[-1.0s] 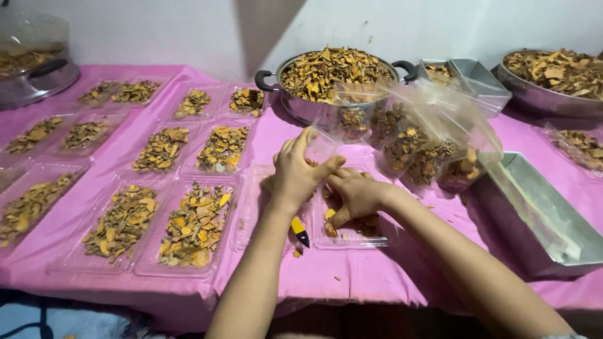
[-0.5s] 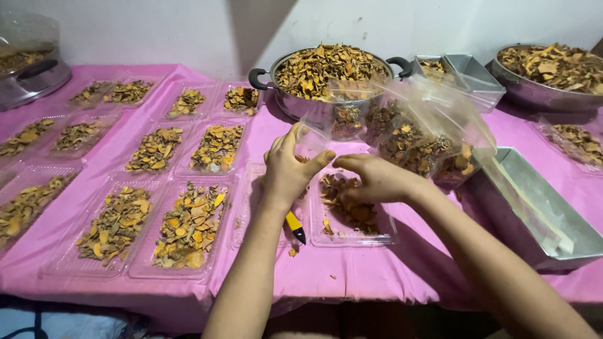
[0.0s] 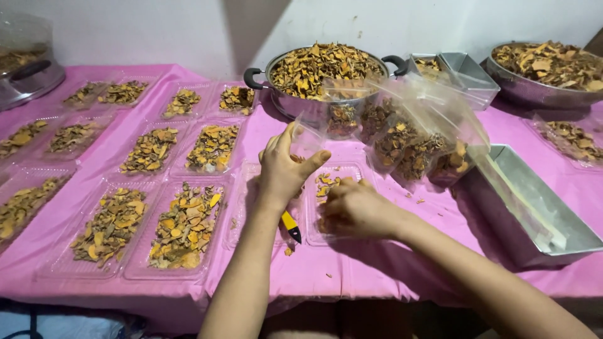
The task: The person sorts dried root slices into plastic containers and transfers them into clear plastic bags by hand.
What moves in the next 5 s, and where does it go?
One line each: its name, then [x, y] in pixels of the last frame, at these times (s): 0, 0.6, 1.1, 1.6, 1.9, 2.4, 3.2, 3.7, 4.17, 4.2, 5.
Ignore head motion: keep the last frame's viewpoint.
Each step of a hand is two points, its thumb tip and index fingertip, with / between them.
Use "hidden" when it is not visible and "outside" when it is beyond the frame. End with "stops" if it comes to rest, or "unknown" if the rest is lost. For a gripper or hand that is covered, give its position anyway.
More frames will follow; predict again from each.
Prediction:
clear plastic zip bag: [303, 151] [305, 150] [304, 152] [309, 148] [310, 149] [328, 163] [330, 163] [332, 165] [331, 161] [332, 161] [304, 173]
handful of dried root slices: [335, 205] [336, 203] [338, 202] [338, 192] [347, 164] [349, 128] [353, 144] [352, 148] [337, 162] [335, 164] [318, 173]
left hand: [330, 156]/[298, 125] [330, 157]/[299, 124] [330, 160]/[296, 127] [334, 160]/[298, 124] [329, 165]/[296, 119] [344, 186]/[323, 136] [345, 185]/[321, 139] [351, 189]/[328, 143] [351, 188]/[328, 147] [351, 187]/[328, 146] [322, 148]/[313, 152]
right hand: [332, 227]/[332, 220] [327, 225]/[329, 222] [338, 233]/[328, 184] [320, 191]/[325, 180] [329, 160]/[334, 162] [351, 113]/[344, 121] [356, 115]/[349, 123] [367, 103]/[353, 116] [370, 105]/[351, 94] [375, 101]/[349, 91] [334, 184]/[331, 181]

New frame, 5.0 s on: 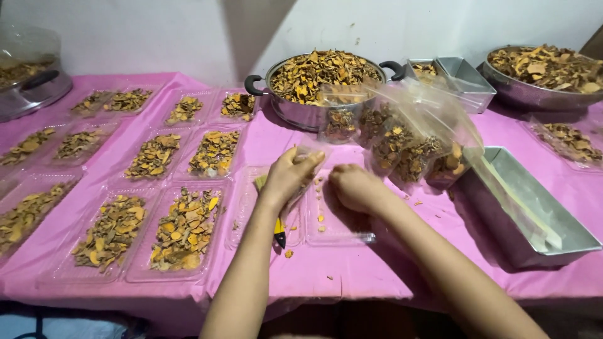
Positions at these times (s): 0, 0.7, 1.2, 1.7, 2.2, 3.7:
clear plastic zip bag: [303, 177] [302, 181] [296, 181] [300, 179] [302, 176] [295, 168]
handful of dried root slices: [318, 177] [302, 186] [294, 188] [299, 185] [301, 182] [296, 173]
small pile of dried root bits: [351, 209] [345, 223] [356, 216] [354, 209] [347, 218] [357, 214]
left hand: [321, 152]/[312, 157] [325, 153]/[319, 163] [320, 156]/[317, 162] [296, 133]/[327, 152] [284, 130]/[321, 150] [262, 125]/[311, 138]
right hand: [334, 187]/[331, 184] [325, 208]/[322, 196] [358, 206]/[349, 196] [349, 198]/[338, 176] [358, 205]/[345, 203] [375, 215]/[355, 196]

